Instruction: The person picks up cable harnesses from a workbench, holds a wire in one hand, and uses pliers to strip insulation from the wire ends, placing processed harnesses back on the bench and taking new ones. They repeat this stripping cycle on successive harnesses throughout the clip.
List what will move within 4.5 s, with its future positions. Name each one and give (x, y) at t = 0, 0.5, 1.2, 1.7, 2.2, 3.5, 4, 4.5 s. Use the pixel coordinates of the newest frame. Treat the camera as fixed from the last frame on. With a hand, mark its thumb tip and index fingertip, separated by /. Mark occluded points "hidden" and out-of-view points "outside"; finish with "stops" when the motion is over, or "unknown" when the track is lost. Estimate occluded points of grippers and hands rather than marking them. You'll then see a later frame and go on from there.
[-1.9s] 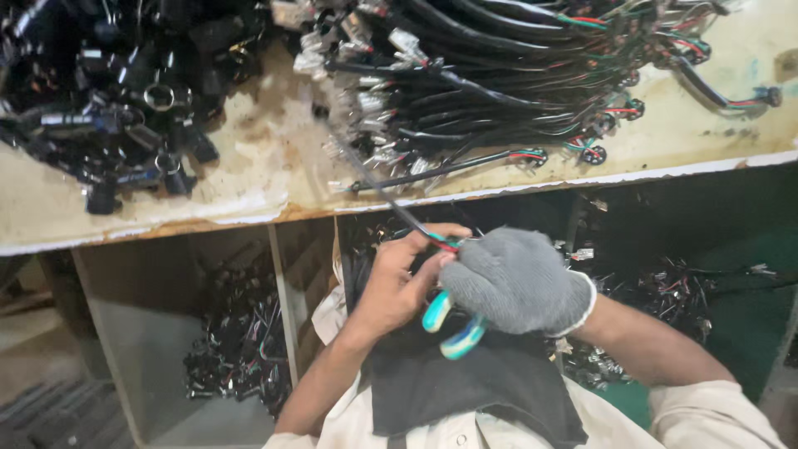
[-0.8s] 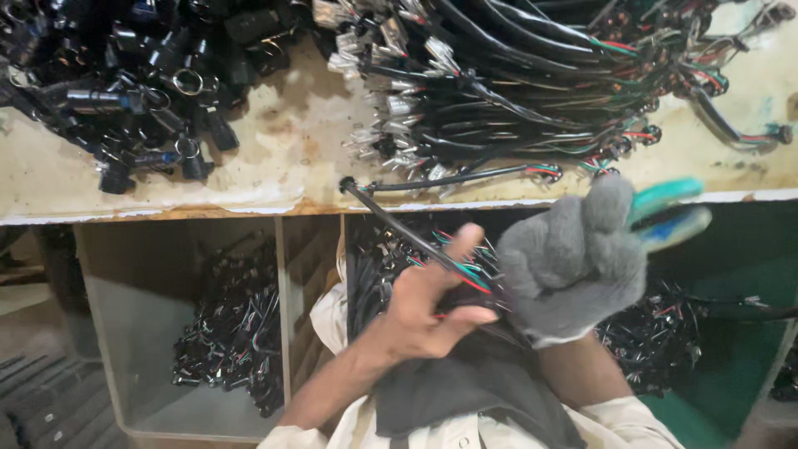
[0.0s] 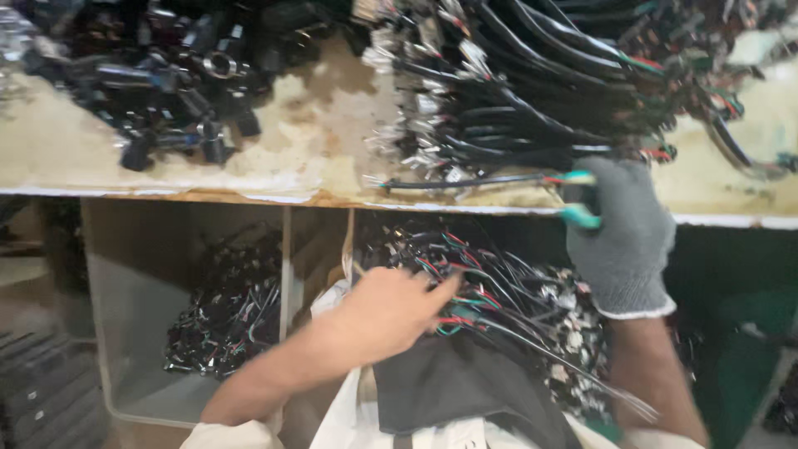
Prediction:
teal-handled pliers: (582, 200) (517, 198) (532, 191) (586, 293) (737, 322) (538, 204) (683, 192) (503, 326)
black cable harness: (474, 182) (449, 181) (450, 169) (439, 169) (413, 233) hidden hidden hidden
black cable harness: hidden hidden hidden hidden hidden (517, 162) (535, 159) (510, 225)
black key switch barrel: (422, 289) (395, 299) (395, 299) hidden hidden hidden hidden hidden
black key switch barrel: hidden hidden (352, 86) (456, 269) (467, 293) hidden hidden hidden
black key switch barrel: hidden hidden hidden hidden hidden hidden (409, 218) (474, 261)
left hand: (441, 326)/(462, 271) (372, 121)/(364, 84) (367, 94)/(356, 52) (466, 286)/(481, 259) (485, 305)/(491, 271) (301, 51)/(279, 22) (420, 261)/(424, 169) (484, 275)/(499, 243)
right hand: (569, 186)/(577, 167) (537, 207)/(539, 183) (522, 192)/(540, 173) (522, 257)/(525, 239) (647, 286)/(614, 304) (534, 210)/(554, 183) (601, 207)/(613, 201) (527, 286)/(518, 269)

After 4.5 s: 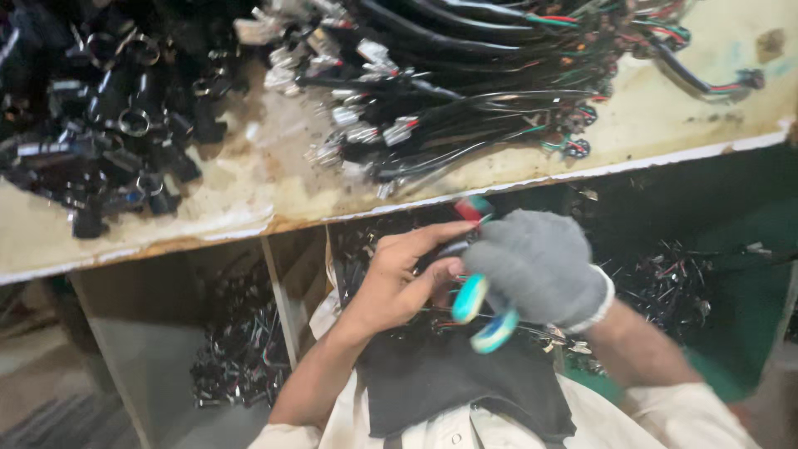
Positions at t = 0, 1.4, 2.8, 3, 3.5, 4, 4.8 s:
teal-handled pliers: (484, 312) (537, 190) (475, 163) (503, 154) (527, 136) (476, 294) (570, 89)
black cable harness: (471, 208) (489, 258) hidden hidden hidden hidden hidden
black cable harness: hidden hidden (403, 166) (419, 153) (435, 133) (375, 206) (477, 271)
black key switch barrel: hidden hidden hidden hidden (249, 84) (417, 257) hidden
left hand: (455, 265)/(465, 229) (456, 242)/(450, 197) (444, 171)/(448, 149) (302, 145)/(280, 106) (290, 117)/(276, 81) (436, 259)/(441, 237) (401, 275)/(405, 229)
right hand: (502, 266)/(487, 252) (536, 183)/(538, 158) (482, 154)/(490, 130) (503, 148)/(519, 135) (522, 144)/(526, 127) (461, 254)/(460, 243) (596, 97)/(595, 72)

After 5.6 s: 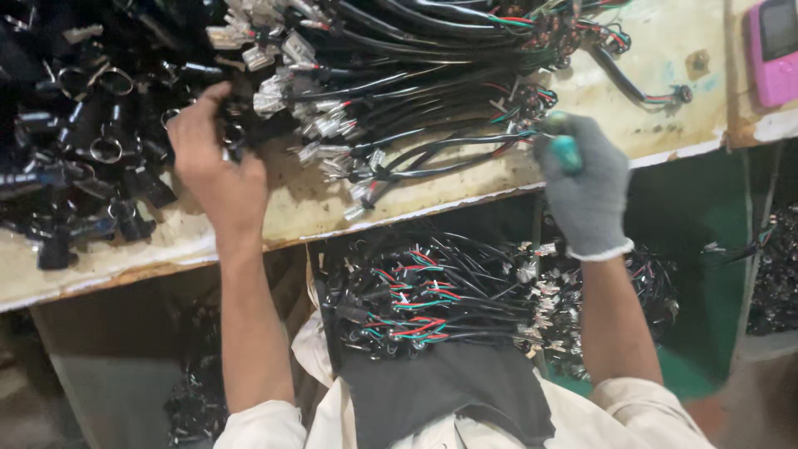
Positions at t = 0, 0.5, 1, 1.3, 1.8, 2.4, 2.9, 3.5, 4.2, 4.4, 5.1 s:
teal-handled pliers: (562, 141) (522, 175) (465, 319) (607, 235) (507, 169) (525, 175) (528, 150) (614, 273) (459, 180) (444, 199) (474, 236)
black cable harness: (455, 142) (445, 154) (414, 203) (412, 188) (510, 309) hidden hidden hidden hidden hidden hidden
black cable harness: hidden hidden (438, 169) (438, 169) (431, 170) (437, 168) (399, 171) (366, 238) hidden hidden hidden
black cable harness: hidden hidden hidden hidden hidden hidden hidden hidden (389, 141) (396, 156) (341, 204)
black key switch barrel: (232, 131) (182, 163) (415, 273) (424, 268) hidden hidden hidden hidden hidden hidden hidden
black key switch barrel: hidden hidden (256, 168) (256, 168) (256, 168) (266, 192) (417, 264) (421, 277) hidden hidden hidden
black key switch barrel: hidden hidden hidden hidden hidden (228, 124) (228, 124) (228, 124) (223, 114) (272, 184) (398, 258)
left hand: (243, 143)/(221, 100) (238, 178)/(223, 140) (440, 285)/(443, 246) (445, 286)/(442, 251) (414, 297)/(445, 249) (284, 206)/(281, 163) (432, 269)/(440, 247) (443, 287)/(439, 256) (246, 127)/(215, 88) (284, 197)/(273, 168) (416, 257)/(422, 237)
right hand: (544, 149)/(554, 134) (522, 178)/(537, 151) (461, 284)/(456, 272) (534, 233)/(529, 244) (504, 159)/(503, 145) (512, 176)/(513, 157) (482, 172)/(490, 169) (551, 257)/(544, 257) (462, 176)/(475, 166) (456, 189)/(463, 168) (435, 253)/(433, 245)

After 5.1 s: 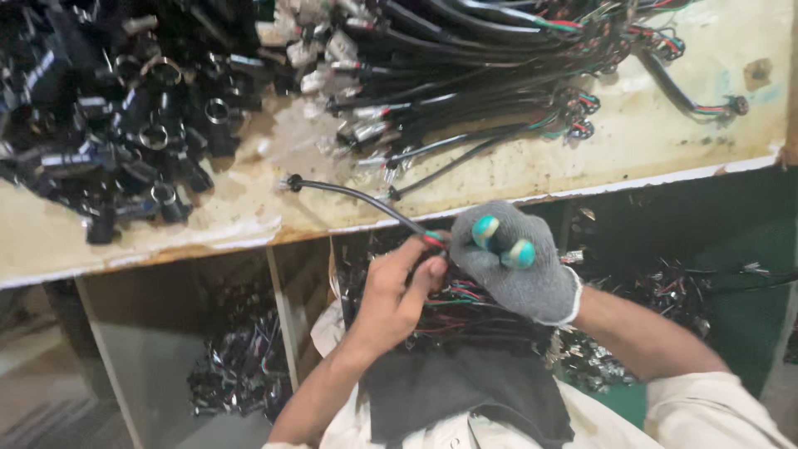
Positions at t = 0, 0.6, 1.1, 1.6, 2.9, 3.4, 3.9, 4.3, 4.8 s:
teal-handled pliers: (501, 242) (614, 236) (559, 140) (554, 150) (507, 243) (599, 192) (521, 238) (492, 170) (518, 181)
black cable harness: (370, 201) (382, 220) hidden hidden hidden hidden hidden hidden hidden
black cable harness: (461, 158) (461, 158) (457, 154) (465, 156) (367, 213) (371, 235) hidden hidden hidden
black cable harness: hidden hidden hidden hidden hidden hidden (435, 152) (421, 154) (445, 128)
black key switch barrel: (424, 259) (437, 282) hidden hidden hidden hidden hidden hidden hidden
black key switch barrel: hidden hidden hidden hidden (433, 271) (446, 306) hidden hidden hidden
left hand: (441, 259)/(448, 239) (452, 286)/(448, 250) (394, 262)/(391, 230) (267, 95)/(254, 60) (451, 278)/(445, 244) (455, 314)/(461, 241) (261, 101)/(245, 64) (256, 95)/(237, 75) (254, 90)/(234, 50)
right hand: (460, 255)/(459, 248) (527, 254)/(537, 255) (561, 132)/(565, 107) (555, 150)/(560, 115) (469, 259)/(477, 243) (538, 229)/(541, 226) (527, 205)/(526, 181) (499, 172)/(508, 148) (508, 182)/(522, 154)

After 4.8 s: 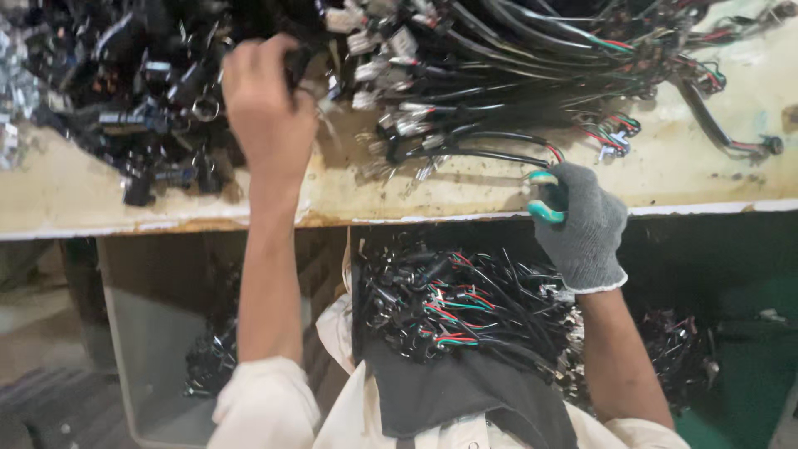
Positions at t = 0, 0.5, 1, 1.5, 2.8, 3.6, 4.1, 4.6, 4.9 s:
teal-handled pliers: (546, 197) (643, 180) (478, 341) (501, 327) (707, 290) (528, 204) (595, 155) (718, 292) (685, 240)
black cable harness: (480, 137) (488, 139) (388, 196) (383, 226) (675, 180) hidden hidden hidden hidden
black cable harness: hidden hidden (441, 213) (441, 213) (441, 213) (454, 179) (471, 161) (423, 248) (452, 259)
black key switch barrel: (297, 69) (305, 132) (441, 254) (433, 264) (377, 293) (430, 266) (455, 275) (449, 286) (477, 312)
left hand: (305, 78)/(293, 39) (306, 139)/(295, 111) (459, 262)/(470, 245) (450, 259)/(463, 254) (394, 315)/(393, 280) (434, 272)/(454, 256) (462, 282)/(480, 265) (475, 296)/(476, 268) (505, 325)/(505, 284)
right hand: (535, 198)/(554, 171) (575, 189)/(596, 180) (477, 285)/(483, 278) (484, 295)/(488, 275) (608, 283)/(604, 261) (541, 193)/(550, 192) (556, 172)/(559, 174) (616, 255)/(598, 294) (625, 269)/(622, 265)

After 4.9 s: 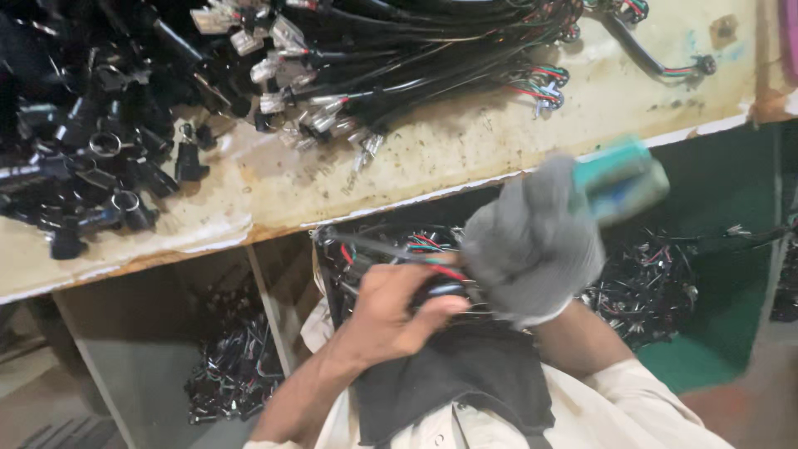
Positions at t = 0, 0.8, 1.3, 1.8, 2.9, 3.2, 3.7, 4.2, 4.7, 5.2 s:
teal-handled pliers: (614, 182) (507, 111) (543, 117) (605, 111) (605, 214) (466, 124) (524, 139) (543, 116) (532, 275) (630, 222)
black cable harness: (387, 249) (501, 316) (453, 284) hidden hidden hidden hidden hidden hidden hidden
black cable harness: hidden hidden (447, 94) (455, 96) (417, 174) (419, 196) (433, 264) (433, 264) hidden hidden
black cable harness: hidden hidden hidden hidden hidden (380, 138) (437, 129) (442, 135) (385, 193) (347, 216)
black key switch barrel: (436, 292) (416, 315) (404, 328) hidden hidden hidden hidden hidden hidden hidden
black key switch barrel: hidden hidden hidden (219, 132) (420, 276) (452, 321) hidden hidden hidden hidden
black key switch barrel: hidden hidden hidden hidden hidden hidden hidden (222, 164) (401, 271) (414, 273)
left hand: (465, 300)/(460, 258) (451, 392)/(473, 376) (381, 326)/(378, 300) (247, 145)/(225, 114) (415, 277)/(434, 268) (482, 340)/(508, 284) (370, 305)/(385, 290) (282, 166)/(229, 123) (424, 284)/(421, 249) (433, 281)/(426, 248)
right hand: (560, 224)/(561, 219) (516, 114)/(531, 103) (535, 124)/(550, 97) (546, 139)/(558, 113) (534, 250)/(539, 248) (416, 144)/(426, 135) (521, 132)/(531, 113) (529, 126)/(534, 101) (465, 249)/(471, 243) (524, 236)/(528, 248)

